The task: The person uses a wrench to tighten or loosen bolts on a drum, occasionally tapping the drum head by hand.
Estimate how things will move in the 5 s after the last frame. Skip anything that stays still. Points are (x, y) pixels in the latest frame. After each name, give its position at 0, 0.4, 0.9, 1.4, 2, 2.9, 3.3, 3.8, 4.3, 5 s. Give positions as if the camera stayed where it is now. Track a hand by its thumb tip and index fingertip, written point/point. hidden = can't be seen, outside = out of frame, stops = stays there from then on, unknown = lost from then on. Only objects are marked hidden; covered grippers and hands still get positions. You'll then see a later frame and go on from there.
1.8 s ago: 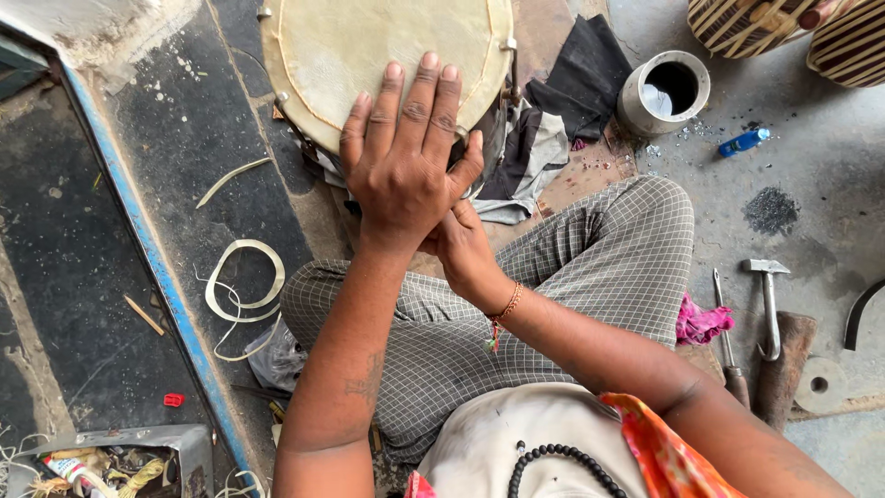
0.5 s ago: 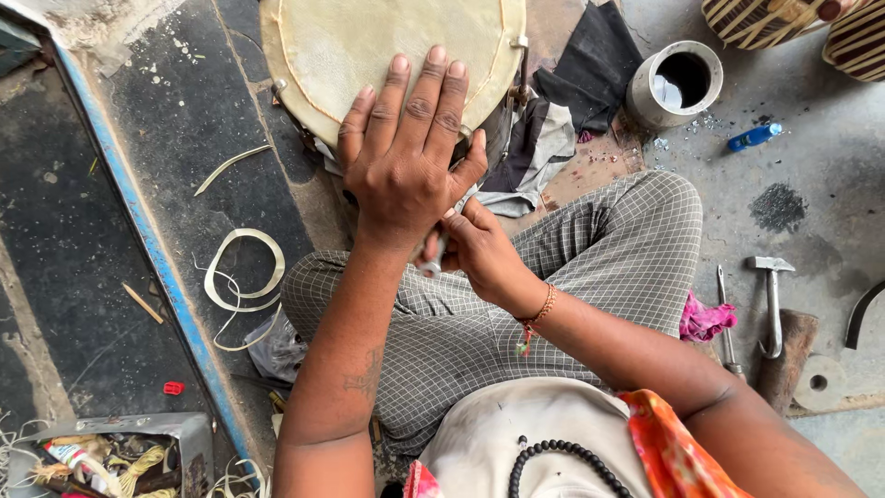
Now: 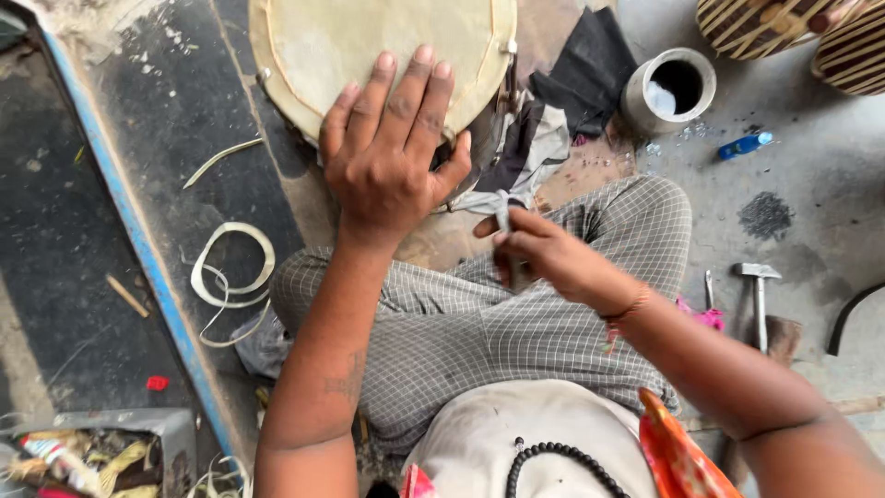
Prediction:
black barrel drum with cream skin head: (384, 66) (398, 68) (391, 62) (383, 85) (380, 75) (393, 64) (393, 68) (410, 44) (417, 42) (418, 39)
small silver open-ended wrench: (507, 238) (443, 245) (476, 219) (461, 250) (436, 240) (448, 211) (491, 229) (482, 203) (454, 201) (436, 218)
left hand: (461, 126)/(444, 69) (465, 127)/(450, 70) (459, 122)/(442, 62) (446, 122)/(434, 63) (456, 124)/(442, 66) (480, 117)/(458, 58) (476, 123)/(459, 64) (480, 121)/(457, 61) (475, 118)/(453, 62) (486, 123)/(456, 62)
right hand: (503, 233)/(480, 237) (443, 235)/(431, 237) (467, 203)/(446, 218) (456, 241)/(448, 240) (438, 209)/(420, 222) (428, 206)/(425, 203) (484, 197)/(473, 220) (470, 197)/(462, 202) (442, 199)/(440, 212) (446, 193)/(433, 207)

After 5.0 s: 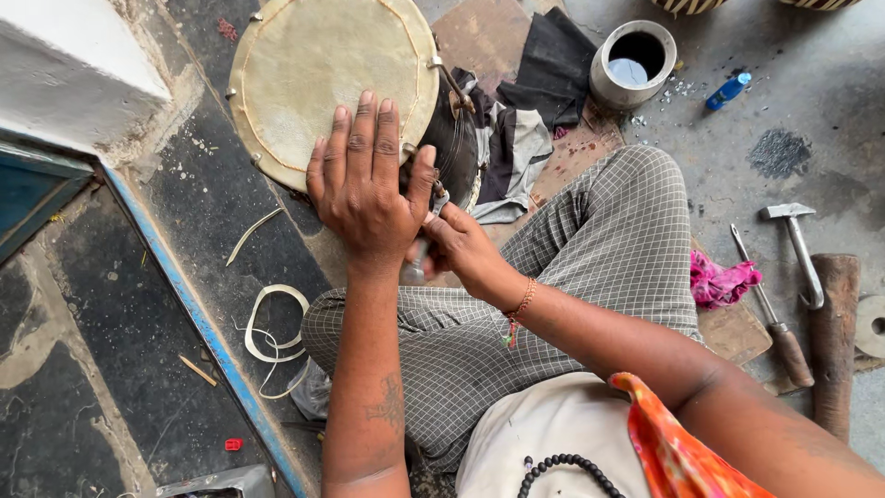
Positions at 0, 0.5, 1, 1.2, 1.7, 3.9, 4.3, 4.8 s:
black barrel drum with cream skin head: (353, 97) (350, 100) (348, 114) (348, 114) (350, 95) (366, 72) (360, 74) (349, 83)
small silver open-ended wrench: (425, 238) (470, 232) (476, 266) (471, 263) (439, 204) (513, 287) (493, 249) (442, 219)
left hand: (428, 147)/(390, 104) (431, 145)/(399, 105) (400, 189)/(289, 141) (403, 212)/(311, 129) (450, 160)/(387, 99) outside (437, 122)/(367, 71) (446, 138)/(388, 93)
right hand: (427, 214)/(420, 228) (449, 210)/(451, 233) (462, 256)/(462, 265) (466, 257)/(455, 261) (425, 212)/(417, 217) (503, 275)/(498, 286) (489, 243)/(473, 254) (435, 210)/(437, 214)

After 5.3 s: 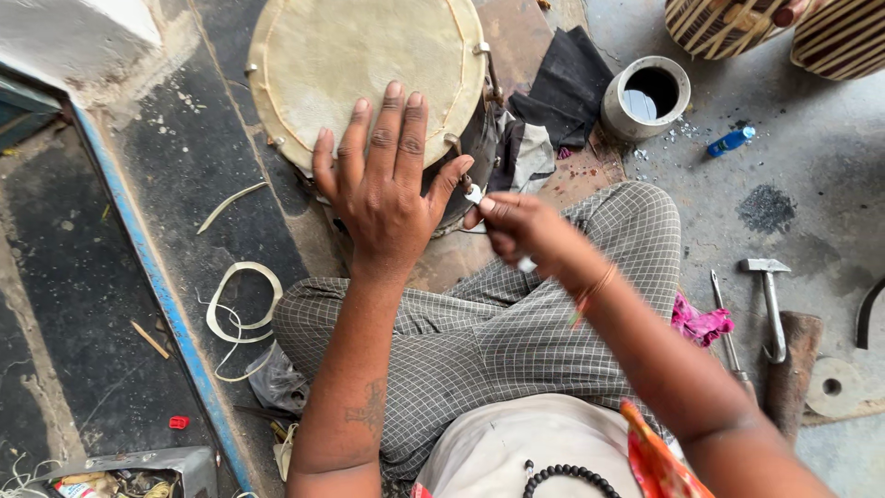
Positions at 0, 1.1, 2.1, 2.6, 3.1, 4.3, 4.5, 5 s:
small silver open-ended wrench: (495, 221) (491, 174) (485, 186) (479, 176) stops
right hand: (483, 202)/(469, 223) (453, 195)/(475, 182) (452, 204)/(475, 189) (451, 200)/(473, 189) (449, 201)/(463, 186) (445, 201)/(468, 189) (444, 195)/(463, 186) (447, 197)/(472, 186)

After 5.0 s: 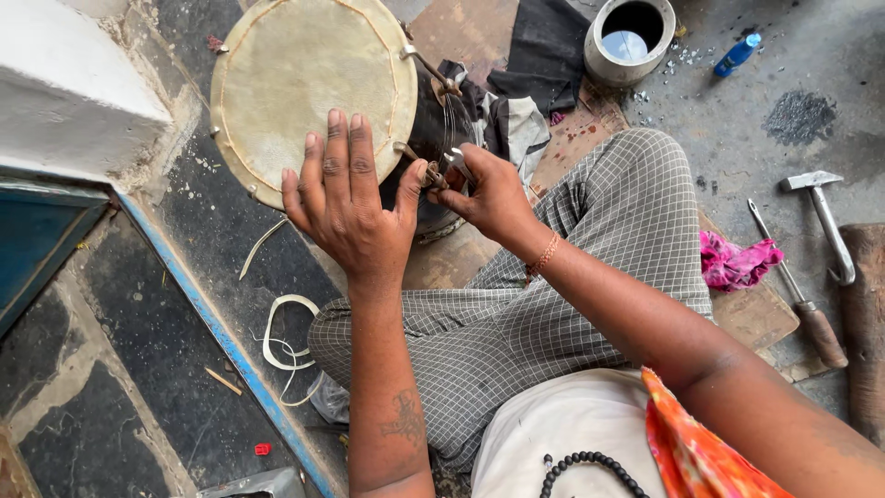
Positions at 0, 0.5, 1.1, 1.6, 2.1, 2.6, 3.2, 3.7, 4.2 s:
small silver open-ended wrench: (460, 166) (465, 172) (455, 162) (475, 171) (487, 172) (484, 173) (482, 174) (478, 174) (475, 167)
right hand: (432, 198)/(455, 181) (436, 199)/(457, 183) (432, 195)/(453, 176) (443, 201)/(455, 182) (451, 196)/(456, 181) (446, 198)/(454, 177) stops

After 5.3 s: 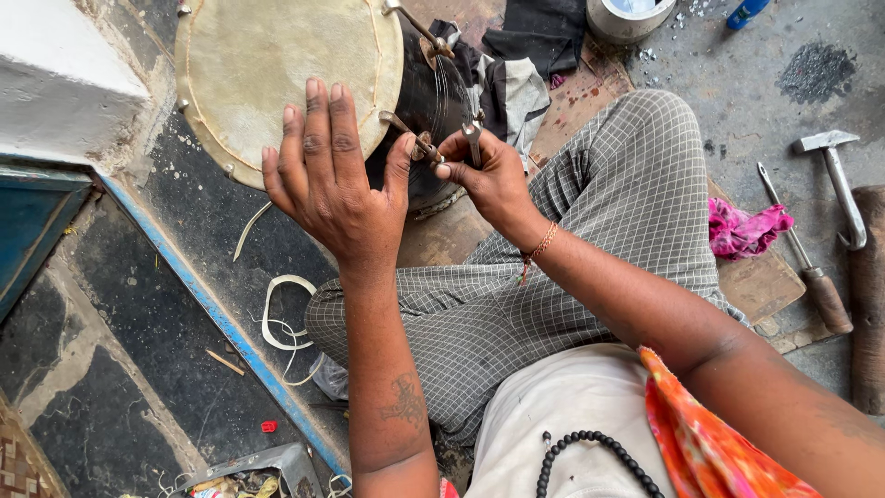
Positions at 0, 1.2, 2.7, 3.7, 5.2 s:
small silver open-ended wrench: (474, 144) (476, 146) (474, 152) (474, 149) (516, 93)
left hand: (411, 132)/(342, 91) (410, 133)/(341, 92) (408, 129)/(339, 89) (408, 128)/(342, 86) (379, 129)/(343, 87)
right hand: (437, 168)/(441, 152) (439, 165)/(441, 152) (437, 171)/(442, 150) (440, 158)/(439, 146) (465, 107)/(475, 98)

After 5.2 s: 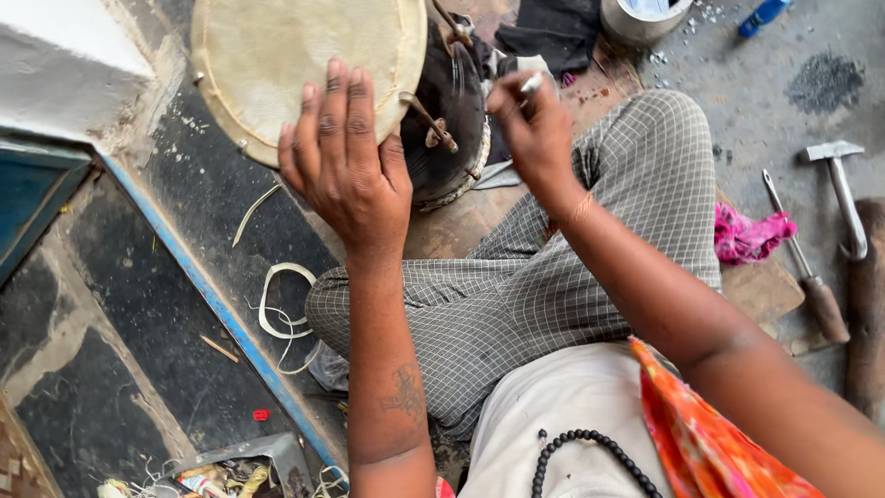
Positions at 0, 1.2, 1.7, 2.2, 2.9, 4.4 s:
black barrel drum with cream skin head: (336, 80) (329, 82) (331, 83) (329, 87) (337, 99) (335, 75)
small silver open-ended wrench: (528, 89) (470, 148) (483, 139) (464, 141) (475, 219) (446, 179)
left hand: (393, 119)/(359, 76) (400, 119)/(358, 79) (401, 120)/(360, 80) (400, 123)/(361, 80) (411, 141)/(289, 107) (440, 103)/(357, 59)
right hand: (478, 101)/(487, 92) (440, 159)/(455, 138) (447, 179)/(471, 145) (443, 161)/(455, 143) (472, 223)/(469, 206) (440, 193)/(429, 193)

